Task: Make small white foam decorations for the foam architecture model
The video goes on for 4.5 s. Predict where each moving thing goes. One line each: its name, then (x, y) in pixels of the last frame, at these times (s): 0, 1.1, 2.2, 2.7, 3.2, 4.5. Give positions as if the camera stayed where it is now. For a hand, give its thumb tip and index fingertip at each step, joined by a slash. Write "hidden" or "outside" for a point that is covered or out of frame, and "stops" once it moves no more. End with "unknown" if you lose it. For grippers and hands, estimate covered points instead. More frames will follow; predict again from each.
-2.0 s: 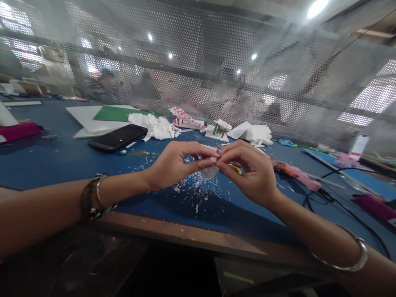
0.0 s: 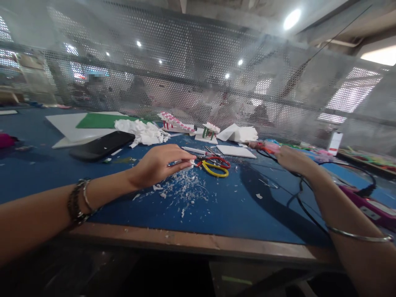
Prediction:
pink hot glue gun: hidden (238, 133) (231, 137) (231, 137) (269, 163) (268, 167)
left hand: (191, 164)/(195, 160) (190, 161)/(191, 158) (190, 162)/(191, 159) (190, 161)/(191, 158) (192, 159)/(191, 157) (194, 171)/(201, 155)

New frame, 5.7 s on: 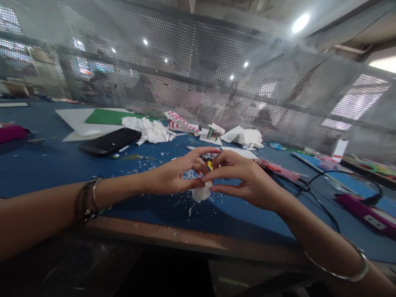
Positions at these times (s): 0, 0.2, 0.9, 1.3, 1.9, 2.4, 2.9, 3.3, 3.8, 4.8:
rolled white foam sheet: (202, 191) (203, 194) (200, 192) (196, 195) (206, 179) (205, 178) (204, 180) (203, 180) (192, 181) (198, 176)
left hand: (206, 184)/(221, 152) (206, 185)/(223, 159) (205, 183)/(209, 180) (205, 185)/(217, 165) (211, 183)/(206, 195) (212, 180)/(204, 192) (213, 185)/(202, 190) (211, 183)/(197, 188) (195, 190)/(179, 190) (197, 185)/(189, 184)
right hand: (212, 190)/(204, 184) (212, 191)/(203, 185) (219, 175)/(223, 182) (205, 193)/(203, 185) (209, 183)/(205, 177) (211, 185)/(202, 176) (205, 185)/(203, 182) (207, 187)/(199, 181) (217, 167)/(224, 179) (211, 174)/(219, 185)

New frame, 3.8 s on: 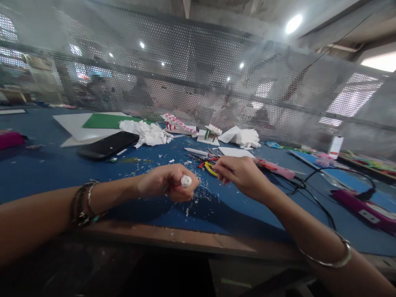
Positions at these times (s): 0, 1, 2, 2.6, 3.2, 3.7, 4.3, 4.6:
rolled white foam sheet: (186, 181) (193, 177) (198, 179) (198, 184) (204, 178) (205, 177) (197, 193) (198, 164)
left hand: (189, 189)/(174, 190) (192, 185)/(185, 185) (196, 181)/(193, 190) (201, 183)/(190, 195) (203, 178)/(193, 191) (209, 176)/(200, 187) (206, 186)/(183, 196) (200, 165)/(191, 175)
right hand: (212, 167)/(219, 179) (207, 174)/(215, 185) (198, 181)/(204, 183) (199, 189)/(202, 190) (203, 184)/(202, 182) (203, 182)/(204, 177) (198, 199)/(195, 195) (222, 167)/(224, 163)

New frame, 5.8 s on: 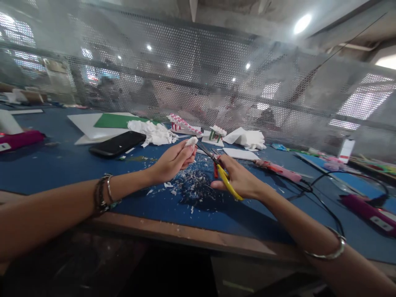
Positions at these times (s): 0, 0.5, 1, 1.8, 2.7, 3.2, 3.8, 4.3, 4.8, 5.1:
scissors with yellow and red handles: (221, 172) (215, 177) (218, 180) (217, 180) (217, 183) (220, 175) (229, 174) (231, 183) stops
rolled white foam sheet: (191, 143) (198, 151) (198, 154) (200, 160) (200, 164) (193, 159) (185, 159) (183, 155) stops
small white foam roll slice: hidden hidden hidden hidden hidden hidden hidden hidden (198, 167) (193, 174)
white marker with pink tip: (204, 152) (204, 152) (204, 152) (204, 152) (204, 152) (204, 152) (204, 152) (204, 152) (204, 152) (199, 140)
left hand: (194, 147)/(194, 155) (196, 156)/(192, 166) (200, 159)/(193, 170) (201, 166)/(194, 175) (200, 171)/(193, 181) (193, 165)/(188, 172) (190, 155)/(190, 152) (193, 153)/(193, 153) (198, 171)/(200, 171) (194, 178)/(194, 177)
right hand: (207, 185)/(217, 173) (200, 194)/(210, 178) (200, 192)/(221, 182) (195, 186)/(212, 180) (193, 185)/(212, 178) (201, 176)/(221, 182) (226, 173)/(235, 178) (223, 167)/(230, 168) (213, 154)/(214, 153) (206, 153)/(204, 152)

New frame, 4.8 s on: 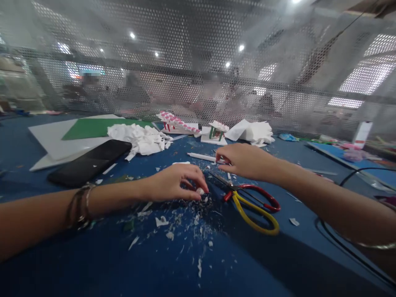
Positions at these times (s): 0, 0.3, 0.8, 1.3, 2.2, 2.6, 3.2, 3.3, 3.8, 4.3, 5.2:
small white foam roll slice: (200, 191) (194, 200) (194, 201) (193, 188) (193, 183) (194, 185) stops
white marker with pink tip: (204, 158) (201, 156) (219, 144) (240, 145) (234, 190) (232, 191) (230, 193) stops
left hand: (201, 197)/(205, 195) (197, 207)/(196, 203) (191, 208)/(201, 203) (193, 192)/(196, 190) (194, 186)/(194, 186) (191, 186)/(197, 185) stops
right hand: (219, 165)/(219, 162) (209, 161)/(205, 158) (221, 152)/(211, 140) (233, 160)/(229, 152) (227, 195)/(210, 182) (227, 196)/(208, 188) (222, 193)/(204, 189) (222, 195)/(204, 189) (223, 199)/(204, 191) stops

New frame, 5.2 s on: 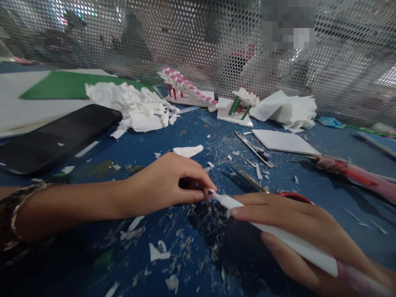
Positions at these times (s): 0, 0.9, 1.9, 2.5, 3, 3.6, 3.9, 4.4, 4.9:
white marker with pink tip: (292, 242) (293, 240) (303, 238) (306, 240) (306, 242) (306, 246) (305, 247) (297, 248) (297, 247)
left hand: (205, 194)/(214, 194) (207, 196)/(214, 197) (209, 197)/(214, 197) (210, 197)/(216, 197) (210, 199)/(217, 200) (209, 199)/(216, 201) (209, 199)/(216, 200) (209, 199)/(213, 200) (211, 200)/(207, 199)
right hand: (265, 231)/(233, 220) (267, 227)/(240, 218) (271, 231)/(243, 219) (277, 233)/(247, 221) (276, 235)/(246, 223) (276, 234)/(242, 223) (275, 239)/(241, 226) (271, 238)/(242, 225) (271, 237)/(240, 221)

